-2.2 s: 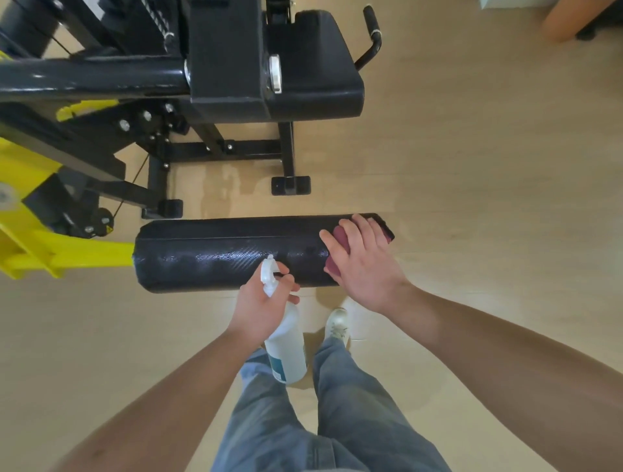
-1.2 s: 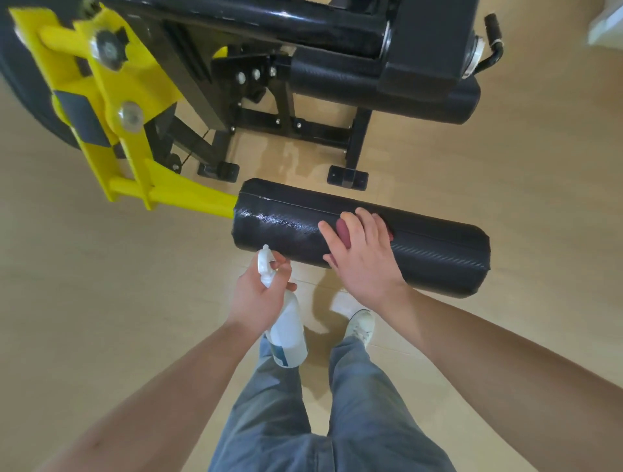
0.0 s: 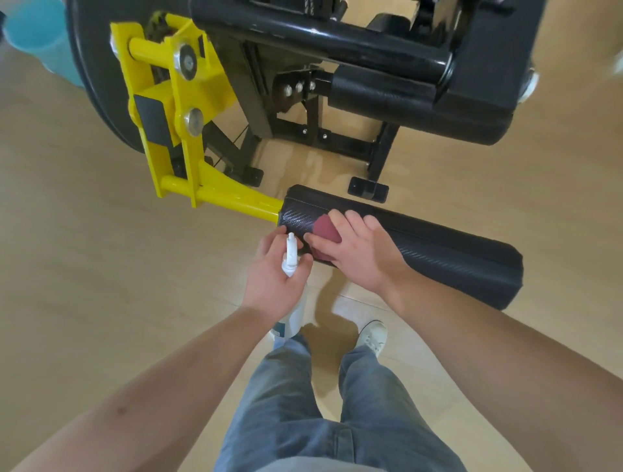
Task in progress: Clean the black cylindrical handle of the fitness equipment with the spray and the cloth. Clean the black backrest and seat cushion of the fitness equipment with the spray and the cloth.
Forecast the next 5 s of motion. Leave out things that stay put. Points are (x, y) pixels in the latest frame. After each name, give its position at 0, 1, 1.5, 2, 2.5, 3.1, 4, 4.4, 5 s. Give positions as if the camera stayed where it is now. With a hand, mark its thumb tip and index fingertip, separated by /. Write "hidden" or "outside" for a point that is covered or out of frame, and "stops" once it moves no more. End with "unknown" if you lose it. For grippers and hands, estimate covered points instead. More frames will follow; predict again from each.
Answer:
white spray bottle with teal label: (290, 297) (386, 307) (290, 292) (307, 289) (426, 313) (622, 337) outside outside outside
maroon and dark gray cloth: (329, 235) (459, 255) (302, 211) (365, 230) (525, 274) outside outside outside outside
left hand: (303, 258)/(299, 247) (407, 272)/(399, 250) (299, 251)/(300, 240) (328, 246)/(321, 233) (457, 266)/(453, 264) outside outside outside outside
right hand: (332, 249)/(311, 230) (442, 266)/(447, 241) (295, 241)/(277, 212) (363, 247)/(352, 213) (512, 292)/(518, 253) (621, 270)/outside outside outside outside

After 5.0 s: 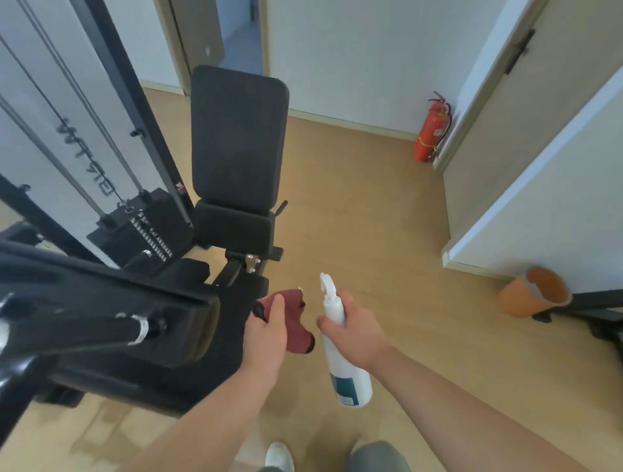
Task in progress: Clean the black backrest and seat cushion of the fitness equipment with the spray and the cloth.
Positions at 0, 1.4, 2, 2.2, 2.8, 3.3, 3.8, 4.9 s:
white spray bottle with teal label: (343, 350) (280, 153) (284, 152) (287, 148) (269, 133) (257, 150) (269, 147) (286, 121)
maroon and dark gray cloth: (290, 319) (255, 167) (244, 145) (249, 141) (238, 140) (220, 152) (230, 144) (233, 95)
left hand: (276, 293)/(281, 297) (241, 149)/(244, 156) (231, 139)/(232, 141) (235, 135)/(237, 137) (221, 133)/(222, 137) (205, 146)/(206, 148) (208, 128)/(219, 133) (226, 77)/(225, 76)
right hand: (321, 316)/(327, 301) (264, 149)/(259, 134) (262, 131)/(267, 130) (267, 126)/(271, 122) (248, 109)/(254, 111) (228, 132)/(233, 133) (244, 125)/(249, 125) (261, 98)/(262, 97)

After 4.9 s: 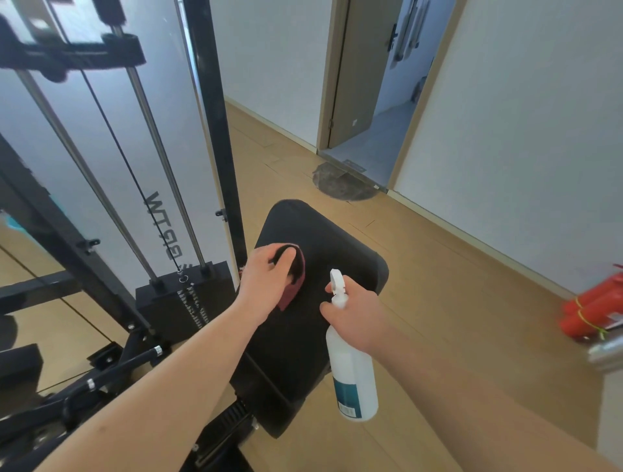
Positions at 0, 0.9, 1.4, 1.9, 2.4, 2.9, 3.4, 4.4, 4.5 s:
white spray bottle with teal label: (349, 355) (391, 310) (430, 301) (451, 312) (453, 298) (419, 273) (415, 269) (402, 260) (403, 259)
maroon and dark gray cloth: (291, 274) (342, 274) (350, 277) (360, 279) (359, 269) (316, 237) (345, 269) (310, 241) (322, 257)
left hand: (291, 249)/(295, 243) (332, 238)/(339, 262) (364, 280)/(368, 258) (386, 289)/(378, 259) (377, 258)/(373, 252) (326, 213)/(326, 214) (377, 264)/(375, 245) (330, 232)/(308, 208) (347, 247)/(323, 219)
right hand: (326, 299)/(332, 293) (374, 256)/(375, 247) (393, 261)/(402, 259) (410, 279)/(411, 276) (415, 263)/(419, 257) (381, 240)/(374, 228) (375, 234)/(370, 229) (354, 229)/(363, 219) (362, 226)/(365, 217)

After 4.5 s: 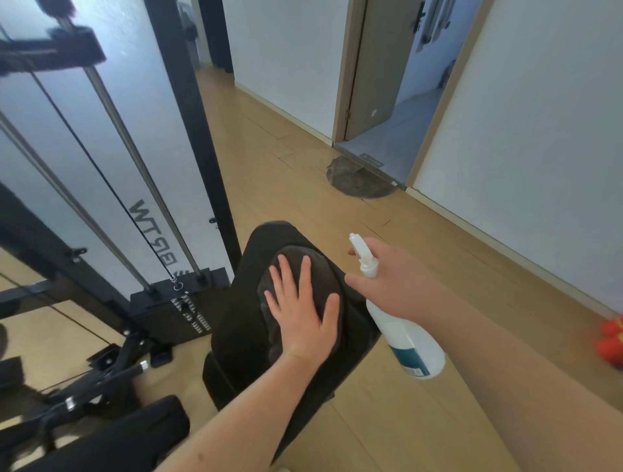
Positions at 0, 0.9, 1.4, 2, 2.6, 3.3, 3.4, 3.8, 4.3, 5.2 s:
white spray bottle with teal label: (397, 319) (367, 413) (337, 423) (323, 403) (316, 414) (323, 408) (318, 406) (321, 414) (303, 399) (248, 429)
maroon and dark gray cloth: (300, 302) (287, 327) (293, 366) (287, 342) (277, 311) (285, 315) (278, 305) (284, 331) (264, 304) (194, 400)
left hand: (331, 290)/(304, 254) (300, 304)/(272, 279) (332, 371)/(301, 332) (332, 352)/(300, 303) (311, 313)/(294, 270) (312, 333)/(316, 291) (305, 317)/(305, 276) (316, 334)/(292, 295) (284, 299)/(268, 270) (185, 362)/(193, 351)
right hand: (347, 272)/(354, 258) (344, 358)/(346, 335) (328, 362)/(333, 335) (320, 345)/(321, 321) (314, 355)/(320, 331) (321, 353)/(324, 331) (317, 352)/(319, 329) (321, 361)/(323, 337) (299, 352)/(296, 329) (231, 369)/(244, 352)

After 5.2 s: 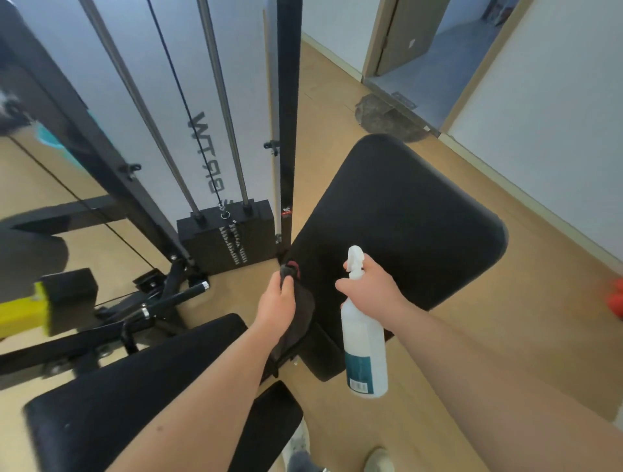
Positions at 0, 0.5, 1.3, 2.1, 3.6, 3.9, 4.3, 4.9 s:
white spray bottle with teal label: (362, 333) (380, 369) (437, 426) (448, 410) (437, 321) (464, 328) (446, 319) (406, 336)
maroon and dark gray cloth: (295, 308) (298, 322) (372, 339) (393, 311) (364, 225) (411, 298) (351, 240) (367, 330)
left hand: (286, 274)/(286, 266) (285, 286)/(285, 281) (363, 315)/(354, 296) (391, 324)/(403, 296) (361, 238)/(369, 223) (417, 313)/(427, 305) (351, 235)/(352, 222) (370, 316)/(372, 311)
right hand: (341, 280)/(349, 267) (360, 308)/(371, 313) (407, 355)/(416, 353) (425, 353)/(428, 345) (422, 270)/(431, 258) (447, 277)/(452, 263) (428, 267)/(436, 257) (384, 289)/(384, 278)

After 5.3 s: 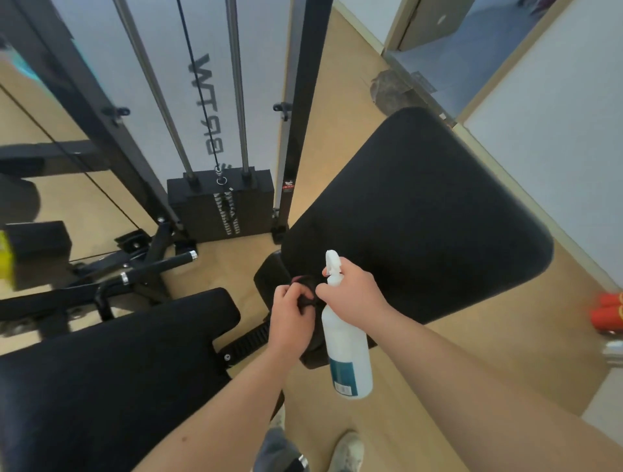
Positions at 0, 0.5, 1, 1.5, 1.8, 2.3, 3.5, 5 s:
white spray bottle with teal label: (346, 335) (347, 367) (386, 424) (414, 429) (415, 401) (390, 345) (374, 338) (438, 371)
maroon and dark gray cloth: (307, 307) (279, 315) (306, 333) (361, 353) (369, 320) (321, 230) (298, 287) (353, 321)
left hand: (307, 305)/(313, 298) (274, 301)/(278, 292) (301, 319)/(305, 307) (362, 349)/(359, 325) (377, 321)/(377, 300) (331, 220)/(307, 190) (300, 267)/(273, 251) (358, 308)/(334, 272)
right hand: (322, 285)/(326, 276) (316, 312)/(325, 308) (355, 365)/(362, 362) (387, 369)/(395, 359) (391, 343)/(395, 333) (369, 295)/(377, 283) (357, 293)/(363, 281) (428, 323)/(435, 306)

